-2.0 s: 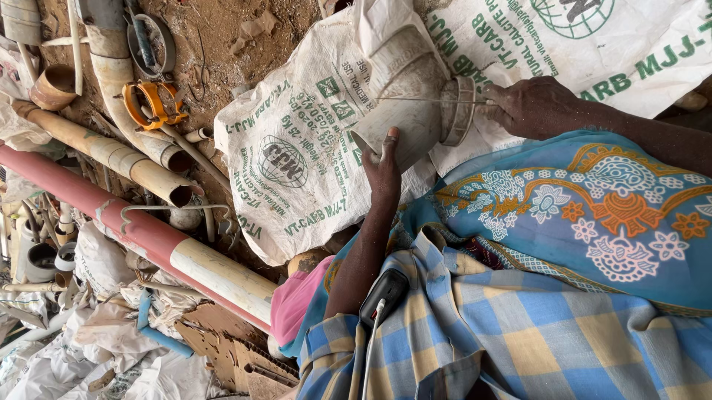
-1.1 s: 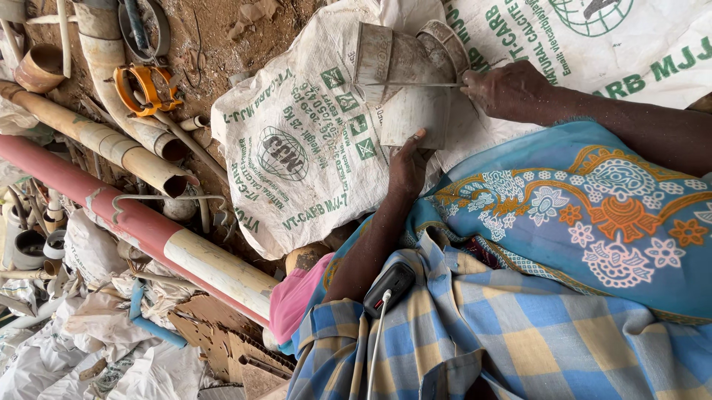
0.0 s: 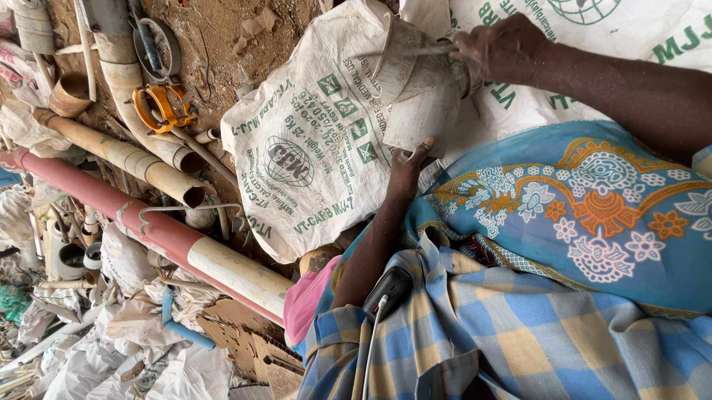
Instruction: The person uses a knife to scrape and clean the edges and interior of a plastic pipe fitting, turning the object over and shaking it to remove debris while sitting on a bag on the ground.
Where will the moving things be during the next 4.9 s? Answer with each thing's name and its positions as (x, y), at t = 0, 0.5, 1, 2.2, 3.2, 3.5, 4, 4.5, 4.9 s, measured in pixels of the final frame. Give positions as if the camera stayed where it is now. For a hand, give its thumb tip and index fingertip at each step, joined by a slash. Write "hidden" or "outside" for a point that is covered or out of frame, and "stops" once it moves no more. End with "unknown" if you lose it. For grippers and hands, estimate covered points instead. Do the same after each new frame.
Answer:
grey plastic elbow pipe fitting: (418, 84) (423, 86) (434, 56) (437, 65) (442, 55) (441, 59) (444, 52) (441, 61) (412, 50)
knife with cloth-wrapped handle: (428, 50) (482, 31) (512, 9) (429, 88) (433, 81) (434, 77) (460, 49) (472, 72) outside
round grey screw cap: (465, 69) (466, 62) (458, 5) (413, 34) (412, 24) (412, 33) (410, 24) (410, 30) outside
left hand: (427, 142)/(427, 138) (352, 71)/(340, 71) (384, 84)/(392, 83) (414, 115)/(414, 108) (420, 112)/(420, 106) (416, 108)/(419, 105) (413, 110)/(416, 106) (413, 101)/(413, 98) (381, 73)/(385, 66)
right hand: (475, 59)/(471, 38) (497, 52)/(504, 48) (507, 35)/(507, 44) (468, 100)/(480, 89) (478, 96)/(477, 81) (473, 93)/(477, 73) (478, 88)/(494, 89) (493, 88)/(509, 83) (668, 3)/(674, 16)

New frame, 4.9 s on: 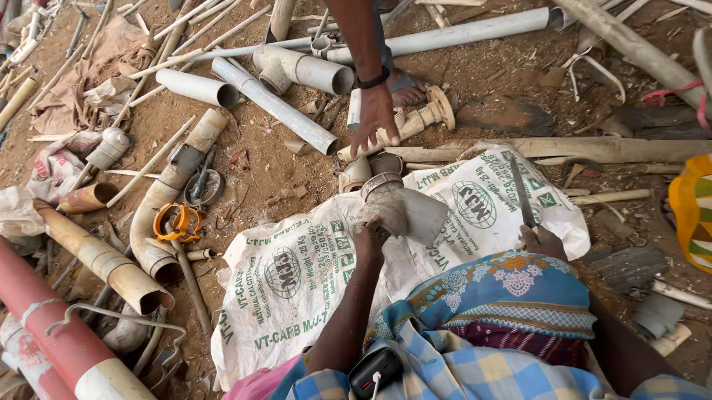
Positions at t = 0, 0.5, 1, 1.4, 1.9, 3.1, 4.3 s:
grey plastic elbow pipe fitting: (398, 211) (380, 128) hidden hidden hidden hidden hidden
knife with cloth-wrapped handle: (523, 200) (560, 176) (559, 207) (597, 107) (408, 199) (405, 211) (403, 215)
round grey screw cap: (382, 184) (357, 79) hidden hidden hidden hidden hidden
left hand: (375, 219)/(377, 217) (356, 161)/(355, 149) (305, 251)/(314, 235) (314, 274)/(319, 266) (317, 270)/(319, 261) (332, 267)/(334, 258) (342, 267)/(342, 259)
right hand: (520, 227)/(523, 236) (541, 241)/(549, 249) (558, 248)/(564, 254) (585, 173)/(583, 176) (436, 222)/(447, 221) (432, 224)/(439, 213) (432, 229)/(441, 221)

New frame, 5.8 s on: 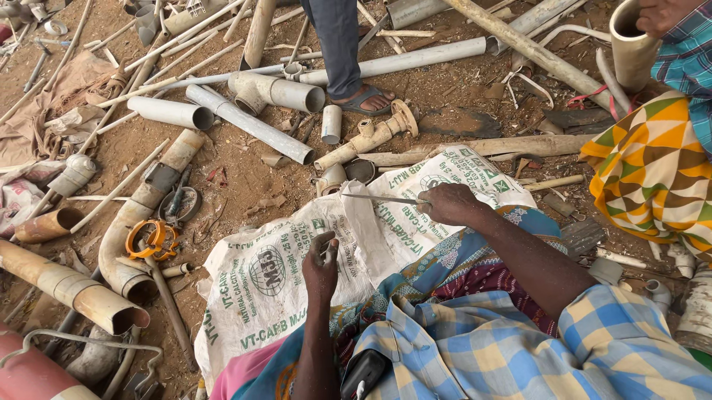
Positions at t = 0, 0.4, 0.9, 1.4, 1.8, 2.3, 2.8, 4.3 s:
knife with cloth-wrapped handle: (395, 200) (395, 199) (398, 198) (391, 197) (389, 203) (387, 210) (387, 209) (383, 215)
left hand: (336, 238)/(332, 235) (448, 298)/(440, 233) outside/(579, 336) outside/(554, 319) (464, 282)/(451, 232) (338, 277)/(329, 277) (354, 290)/(344, 286) (355, 291)/(345, 286)

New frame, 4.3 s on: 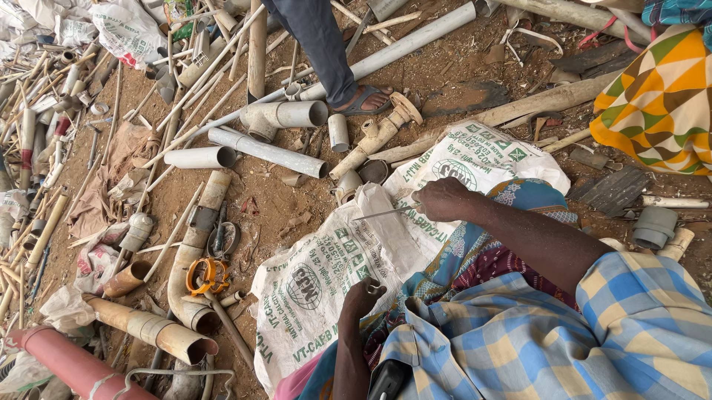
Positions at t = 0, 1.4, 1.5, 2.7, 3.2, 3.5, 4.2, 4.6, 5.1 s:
grey plastic elbow pipe fitting: hidden hidden hidden hidden hidden hidden outside (378, 37) (430, 70)
knife with cloth-wrapped handle: (389, 212) (423, 124) (413, 134) (466, 100) (496, 95) (489, 95) (496, 63) (388, 78) (411, 126)
round grey screw cap: hidden hidden hidden hidden hidden hidden hidden (310, 43) (349, 85)
left hand: (385, 288)/(376, 285) (384, 292)/(376, 288) (384, 292)/(376, 289) (384, 297)/(375, 293) (377, 311)/(369, 311) (377, 312)/(371, 312) (375, 311)/(368, 311) (379, 318)/(372, 317) (367, 289)/(365, 286)
right hand: (420, 213)/(421, 202) (450, 146)/(458, 140) (442, 151)/(447, 146) (466, 110)/(461, 106) (505, 122)/(504, 124) (496, 124)/(498, 129) (482, 96)/(488, 102) (395, 95)/(403, 62) (427, 96)/(436, 104)

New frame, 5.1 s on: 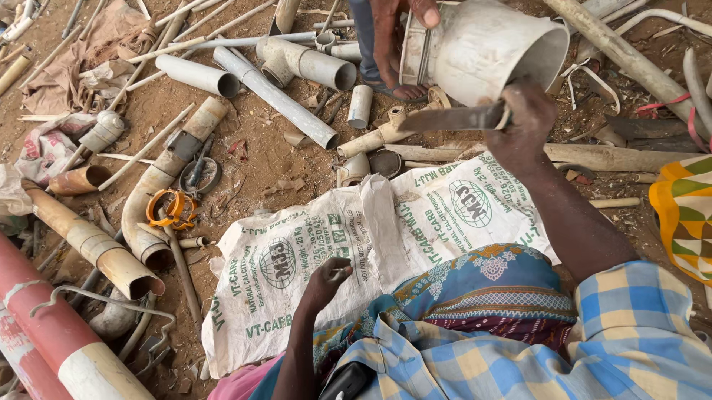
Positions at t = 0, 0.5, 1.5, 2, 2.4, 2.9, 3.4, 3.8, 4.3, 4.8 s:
grey plastic elbow pipe fitting: (495, 53) (484, 139) (518, 119) (477, 141) (486, 138) (488, 132) (459, 124) (413, 119) (367, 141) (437, 121)
knife with cloth-wrapped handle: (462, 118) (575, 89) (627, 114) (547, 96) (586, 95) (583, 113) (554, 83) (510, 92) (455, 113) (517, 119)
round grey screw cap: (416, 50) (403, 161) (339, 183) (341, 217) (340, 224) (340, 212) (332, 220) stops
left hand: (350, 268)/(347, 262) (419, 225)/(384, 137) (297, 180)/(337, 161) (310, 216)/(334, 201) (314, 219)/(338, 211) (318, 212)/(313, 215) (433, 194)/(456, 212) (391, 158)/(425, 140) (380, 169)/(377, 159) (389, 188)/(388, 184)
right hand: (494, 90)/(500, 102) (529, 128)/(530, 126) (590, 121)/(604, 112) (523, 130)/(520, 129) (545, 131)/(545, 131) (547, 132)/(553, 123) (513, 114)/(512, 106) (453, 136)/(455, 122) (419, 145)/(415, 148) (497, 107)/(489, 113)

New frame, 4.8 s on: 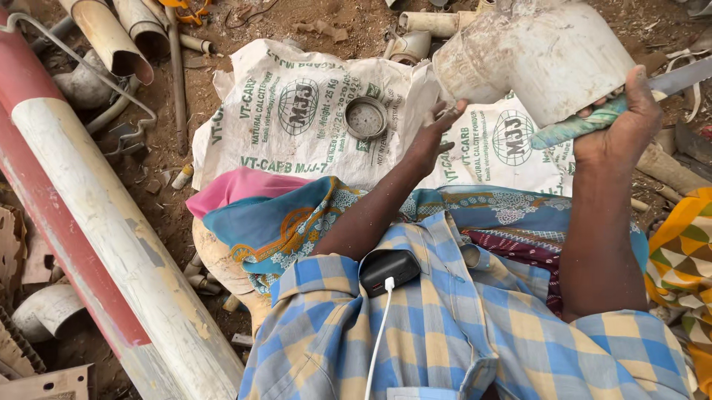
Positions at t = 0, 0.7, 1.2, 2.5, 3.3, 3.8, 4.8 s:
grey plastic elbow pipe fitting: (532, 58) (448, 53) (443, 86) (452, 85) (446, 78) (432, 76) (450, 81)
knife with cloth-wrapped handle: (656, 87) (618, 30) (437, 112) (458, 125) (456, 134) (435, 106) (435, 104)
left hand: (458, 106)/(445, 105) (417, 108)/(413, 91) (386, 110)/(406, 104) (372, 95)/(404, 81) (366, 91)/(395, 72) (388, 90)/(418, 83) (431, 127)/(437, 118)
right hand: (647, 63)/(627, 67) (614, 50)/(595, 63) (460, 138)/(462, 146) (456, 144)/(459, 154) (450, 154)/(452, 153) (452, 145)/(447, 154) (460, 142)/(457, 166)

